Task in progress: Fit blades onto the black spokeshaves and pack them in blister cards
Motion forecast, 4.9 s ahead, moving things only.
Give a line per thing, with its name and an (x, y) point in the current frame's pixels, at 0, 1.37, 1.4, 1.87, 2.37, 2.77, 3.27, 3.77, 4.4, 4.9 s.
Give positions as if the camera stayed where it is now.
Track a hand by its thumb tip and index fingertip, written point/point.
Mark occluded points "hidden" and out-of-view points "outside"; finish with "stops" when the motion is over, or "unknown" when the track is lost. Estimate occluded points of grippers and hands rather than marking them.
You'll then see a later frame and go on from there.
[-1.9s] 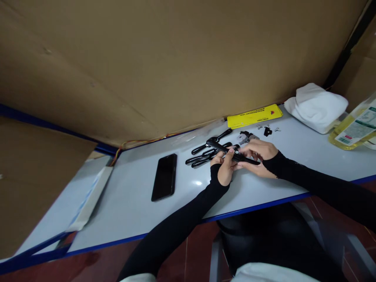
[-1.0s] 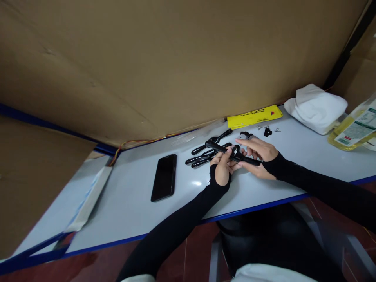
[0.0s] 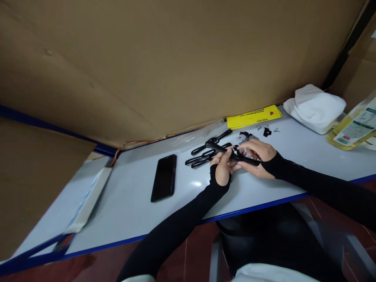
black spokeshave: (233, 154) (234, 150) (234, 150) (243, 140) (247, 138) (252, 137) (245, 146) (245, 146) (237, 152) (244, 166)
clear plastic blister: hidden hidden hidden hidden (202, 133) (245, 155) (242, 153) (244, 157) (236, 157) (243, 166)
left hand: (234, 146)/(233, 147) (236, 147)/(237, 144) (237, 146)/(238, 144) (189, 136)/(188, 129) (184, 133)/(189, 132) (225, 146)/(229, 144) (224, 149)/(211, 129) (239, 152)/(239, 143) (242, 152)/(235, 143) (246, 159)/(242, 155)
right hand: (241, 163)/(239, 152) (238, 164)/(240, 141) (239, 162)/(240, 143) (241, 146)/(248, 147) (242, 141)/(252, 142) (251, 138)/(255, 137) (243, 151)/(247, 148) (245, 149)/(245, 145) (243, 160)/(240, 158) (248, 144)/(253, 147)

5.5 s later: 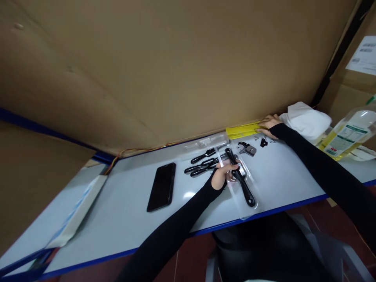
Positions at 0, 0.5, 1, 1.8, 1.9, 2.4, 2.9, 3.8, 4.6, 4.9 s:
black spokeshave: (240, 176) (235, 170) (228, 180) (227, 206) (227, 206) (233, 206) (232, 198) hidden hidden hidden
clear plastic blister: (239, 179) (233, 171) (225, 185) (219, 214) (220, 215) (227, 213) (228, 207) (225, 191) hidden hidden
yellow backing card: (249, 129) (252, 126) (260, 133) (275, 146) (274, 146) (257, 166) (249, 160) (226, 182) (213, 155) (213, 157)
left hand: (238, 166)/(238, 163) (233, 162)/(236, 160) (231, 169)/(237, 170) (234, 204)/(239, 205) (236, 204)/(239, 205) (245, 195)/(244, 197) (238, 184)/(243, 181) (231, 157)/(237, 162) (218, 149)/(216, 148) (223, 154)/(221, 149)
right hand: (258, 129)/(258, 127) (267, 119)/(267, 120) unknown

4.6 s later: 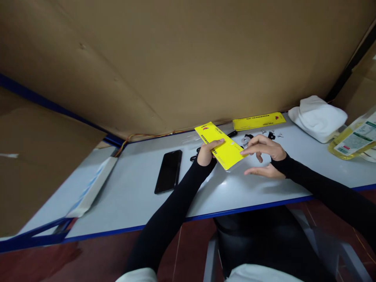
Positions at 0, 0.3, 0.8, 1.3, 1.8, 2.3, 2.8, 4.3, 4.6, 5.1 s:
yellow backing card: (220, 145) (221, 145) (217, 141) (218, 141) (219, 140) (221, 144) (201, 132) (148, 145) stops
left hand: (225, 139)/(223, 138) (231, 144)/(228, 139) (230, 141)/(222, 130) (234, 152)/(225, 135) (236, 152)/(230, 136) (232, 147)/(226, 136) (201, 126)/(198, 125) (207, 132)/(204, 133) (229, 156)/(231, 149) (217, 158)/(224, 155)
right hand: (247, 174)/(240, 153) (245, 165)/(240, 160) (245, 165)/(248, 151) (246, 167)/(245, 157) (246, 168)/(239, 158) (248, 165)/(239, 164) (253, 152)/(244, 143) (274, 131)/(274, 128) (271, 133)/(271, 133) (262, 143)/(260, 134)

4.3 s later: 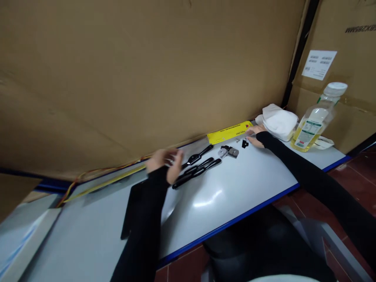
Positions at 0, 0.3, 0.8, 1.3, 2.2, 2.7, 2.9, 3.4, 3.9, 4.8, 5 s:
black spokeshave: (199, 172) (200, 170) (199, 173) (183, 169) (200, 162) (208, 160) (208, 162) (207, 164) (207, 164) (208, 166) (210, 166)
flat steel blade: (234, 152) (234, 152) (234, 152) (231, 153) (214, 154) (214, 156) (212, 158) (210, 162) (210, 162) (211, 165) (213, 165)
left hand: (179, 152)/(176, 153) (207, 170)/(208, 163) (196, 176)/(203, 171) (193, 161)/(197, 160) (204, 158)/(210, 155) (211, 161)/(217, 160) (212, 162)/(218, 161) (207, 160)/(212, 166) (207, 159)/(213, 167) (209, 159)/(210, 168) (209, 158)/(211, 170)
right hand: (247, 138)/(246, 135) (244, 140)/(244, 140) (237, 151)/(234, 143) (231, 150)/(235, 150) (208, 155)/(220, 149) (210, 160)/(221, 156) (213, 162)/(217, 160) (212, 164)/(209, 160) (212, 162)/(210, 160) (244, 146)/(243, 142) (243, 144)/(243, 142)

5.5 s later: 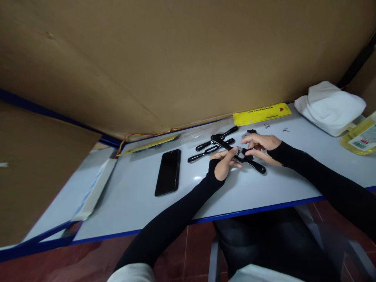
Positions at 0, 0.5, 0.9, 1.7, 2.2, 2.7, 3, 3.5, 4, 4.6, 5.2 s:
small black clamping cap: (244, 151) (244, 153) (242, 154) (239, 152) stops
silver thumb screw: hidden hidden hidden hidden hidden hidden hidden hidden hidden (265, 147) (247, 146)
right hand: (245, 152)/(240, 143) (240, 153)/(241, 152) (241, 150)/(235, 149) (243, 150)/(236, 148) (242, 150)/(236, 148) (242, 149)/(236, 147) (241, 150)/(237, 149) (238, 150)/(239, 148) (237, 149)/(239, 148) (265, 134)/(263, 131) (247, 145)/(247, 146)

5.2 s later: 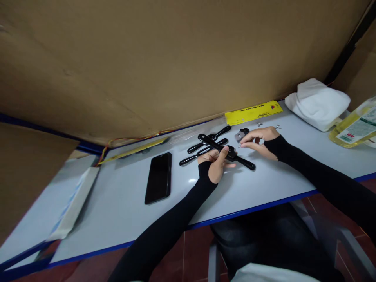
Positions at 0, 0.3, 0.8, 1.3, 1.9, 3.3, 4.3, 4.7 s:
silver thumb screw: (240, 145) (235, 151) (234, 151) (232, 151) (232, 152) (231, 150) (227, 148) (229, 151)
right hand: (240, 144)/(240, 145) (230, 148)/(236, 151) (235, 150)/(243, 157) (234, 150)/(241, 159) (232, 151)/(235, 147) (233, 162)/(245, 163) (233, 160)/(239, 158) (234, 160)/(248, 164)

